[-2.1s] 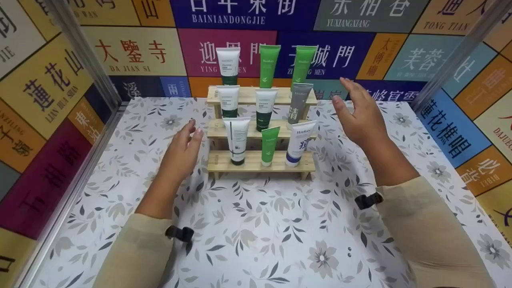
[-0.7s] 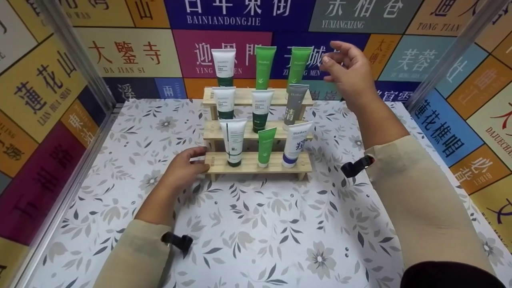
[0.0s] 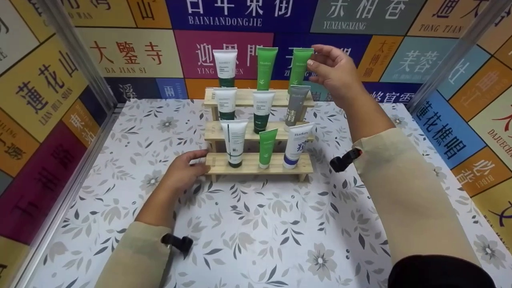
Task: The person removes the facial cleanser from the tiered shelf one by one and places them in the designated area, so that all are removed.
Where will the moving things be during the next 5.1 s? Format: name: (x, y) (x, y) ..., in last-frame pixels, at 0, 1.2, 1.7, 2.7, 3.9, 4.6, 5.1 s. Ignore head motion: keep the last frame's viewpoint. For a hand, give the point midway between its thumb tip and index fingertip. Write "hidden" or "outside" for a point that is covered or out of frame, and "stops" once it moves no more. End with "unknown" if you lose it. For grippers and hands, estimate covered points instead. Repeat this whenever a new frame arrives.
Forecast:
green cleanser tube: (300, 67) (326, 71) (343, 89) (334, 137) (327, 153) stops
right hand: (315, 53) (339, 54) (356, 73) (346, 117) (333, 134) (340, 135) (344, 126)

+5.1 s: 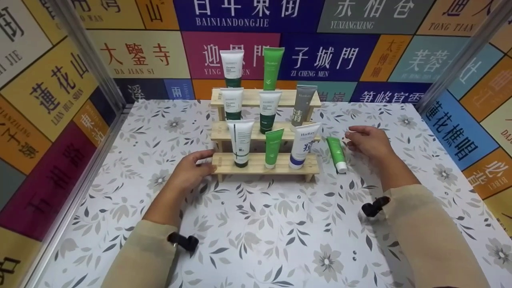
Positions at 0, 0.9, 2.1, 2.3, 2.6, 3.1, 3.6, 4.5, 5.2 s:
green cleanser tube: (272, 68) (272, 68) (272, 68) (272, 68) (272, 68) (272, 69) (275, 68) (326, 64) (356, 88)
right hand: (352, 127) (347, 95) (310, 52) (306, 48) (295, 48) (285, 54) (288, 52) (344, 45) (372, 69)

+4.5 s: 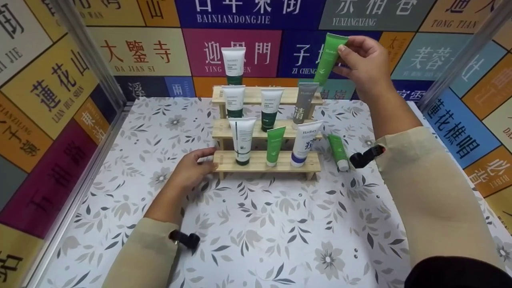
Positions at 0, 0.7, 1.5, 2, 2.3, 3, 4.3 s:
green cleanser tube: (328, 62) (358, 85) (364, 123) (359, 139) (357, 146) (351, 148) (350, 152)
right hand: (346, 42) (375, 67) (379, 103) (371, 117) (367, 124) (359, 126) (358, 137)

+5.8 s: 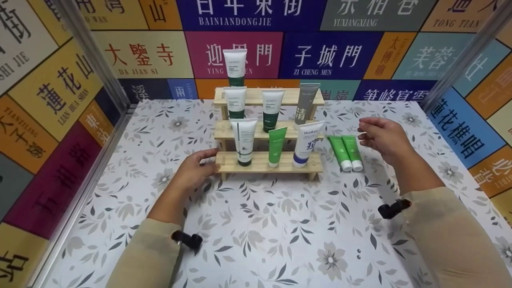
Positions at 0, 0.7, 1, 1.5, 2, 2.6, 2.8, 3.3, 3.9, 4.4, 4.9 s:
white and dark green tube: (236, 68) (236, 68) (236, 68) (236, 68) (236, 68) (236, 68) (236, 68) (236, 68) (237, 68) (253, 61) (301, 50)
right hand: (363, 119) (356, 102) (343, 99) (316, 87) (288, 65) (265, 50) (261, 49) (252, 50) (251, 54) (271, 40) (322, 31)

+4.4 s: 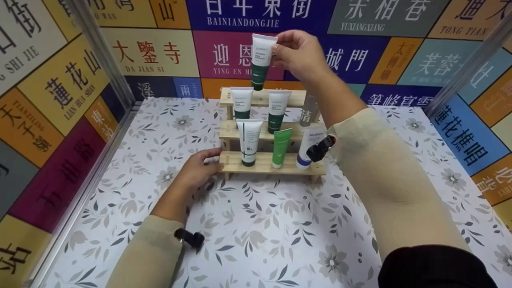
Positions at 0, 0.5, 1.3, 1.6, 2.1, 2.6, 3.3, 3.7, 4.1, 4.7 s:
white and dark green tube: (261, 62) (309, 52) (364, 95) (374, 114) (379, 138) (375, 152) (370, 154) stops
right hand: (279, 42) (331, 34) (384, 78) (393, 96) (394, 118) (386, 131) (379, 135) (377, 137) stops

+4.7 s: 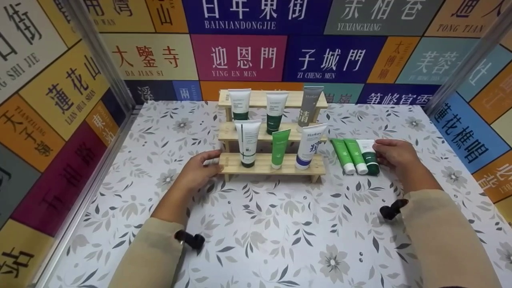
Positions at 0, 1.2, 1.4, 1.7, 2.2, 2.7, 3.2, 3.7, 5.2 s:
gray cleanser tube: (310, 106) (310, 106) (310, 106) (310, 106) (310, 106) (310, 106) (310, 106) (310, 106) (369, 126)
right hand: (378, 140) (375, 125) (374, 123) (371, 118) (357, 111) (343, 103) (331, 92) (323, 92) (388, 110)

